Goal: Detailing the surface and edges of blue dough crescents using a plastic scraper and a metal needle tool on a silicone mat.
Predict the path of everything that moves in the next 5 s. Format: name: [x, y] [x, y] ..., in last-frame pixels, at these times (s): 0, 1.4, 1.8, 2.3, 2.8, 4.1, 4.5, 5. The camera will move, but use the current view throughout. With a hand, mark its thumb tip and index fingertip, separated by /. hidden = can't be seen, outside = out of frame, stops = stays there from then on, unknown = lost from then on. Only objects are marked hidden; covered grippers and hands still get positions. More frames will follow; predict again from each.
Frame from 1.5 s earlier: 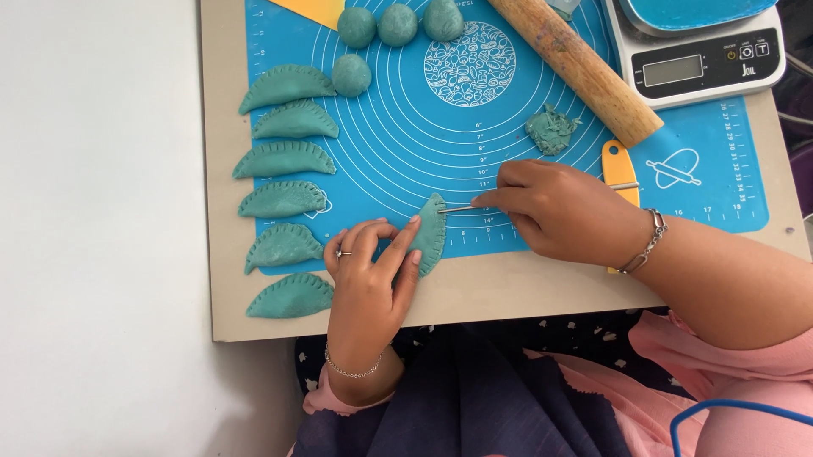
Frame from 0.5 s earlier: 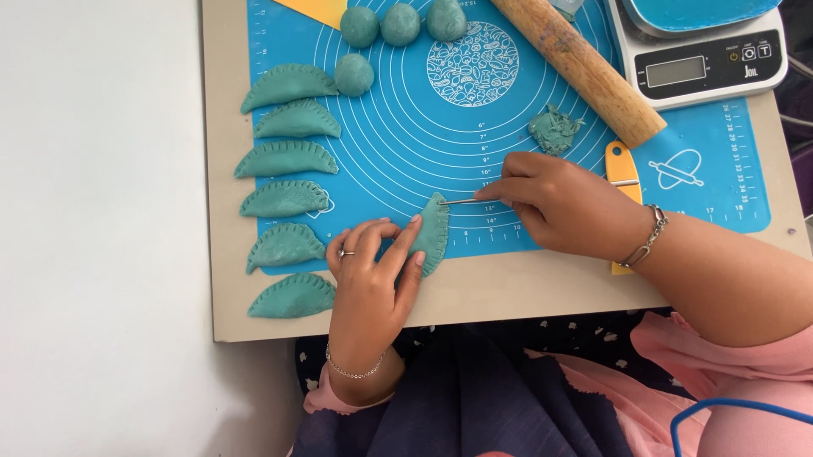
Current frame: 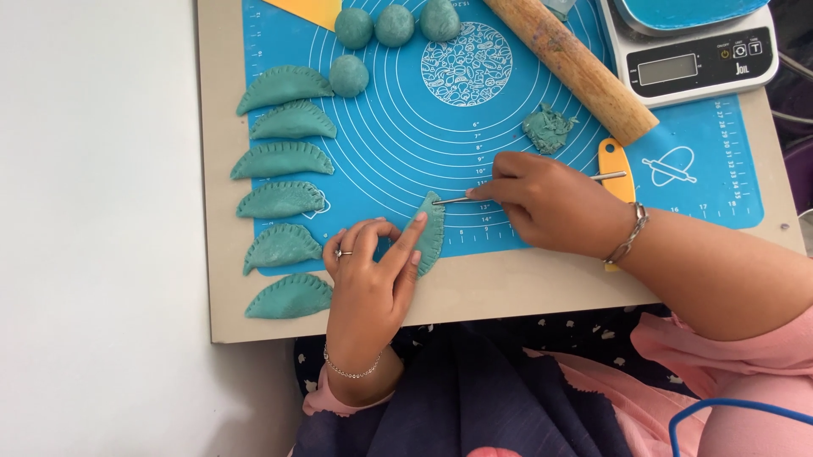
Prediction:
left hand: [415, 254]/[421, 222] [405, 248]/[407, 216] stops

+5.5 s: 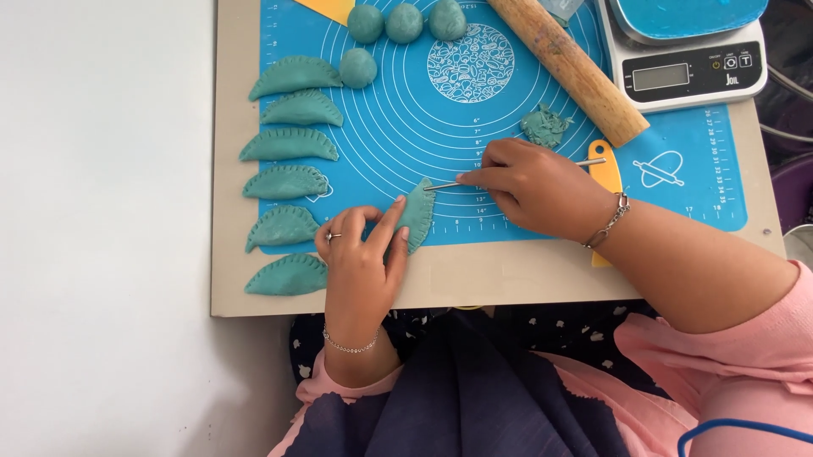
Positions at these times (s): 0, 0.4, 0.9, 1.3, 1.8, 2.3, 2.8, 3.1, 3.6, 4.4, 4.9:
metal needle tool: [455, 184] [467, 174] [453, 185] [448, 188] [450, 192] [450, 194] [451, 199] [451, 201] [456, 205] [465, 177] [464, 153]
left hand: [403, 230]/[404, 200] [400, 229]/[402, 201] [398, 226]/[391, 202] [399, 227]/[391, 198] [397, 229]/[396, 200] [399, 229]/[396, 199] [400, 229]/[394, 201] [401, 229]/[395, 201] [399, 229]/[395, 199] [397, 227]/[390, 198] [403, 231]/[391, 214]
right hand: [491, 180]/[470, 183] [499, 170]/[483, 171] [488, 184]/[469, 182] [492, 189]/[470, 193] [489, 189]/[469, 191] [491, 193]/[468, 199] [491, 196]/[469, 201] [494, 201]/[471, 207] [488, 200]/[475, 203] [496, 182]/[477, 174] [499, 167]/[481, 153]

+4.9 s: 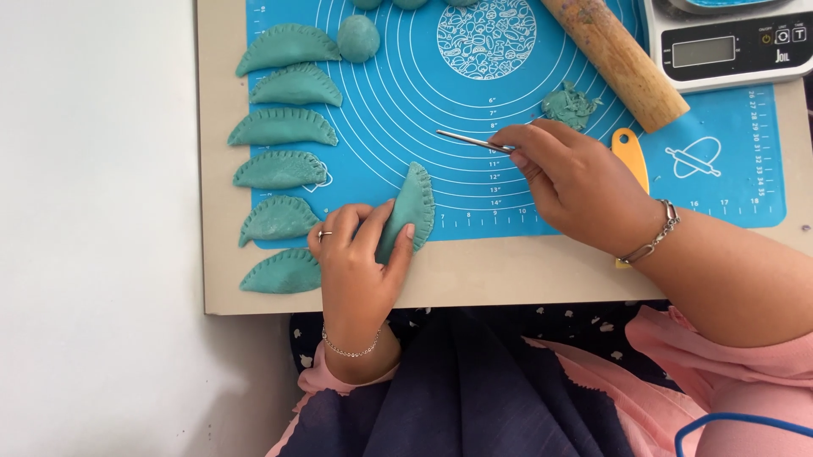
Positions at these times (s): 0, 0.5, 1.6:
metal needle tool: [478, 142] [469, 152] [455, 205]
blue dough crescent: [412, 209] [396, 208] [388, 200]
left hand: [409, 227]/[396, 208] [372, 212]/[371, 205] [383, 207]/[366, 205]
right hand: [517, 158]/[496, 142] [509, 168]/[485, 151] [494, 216]/[478, 206]

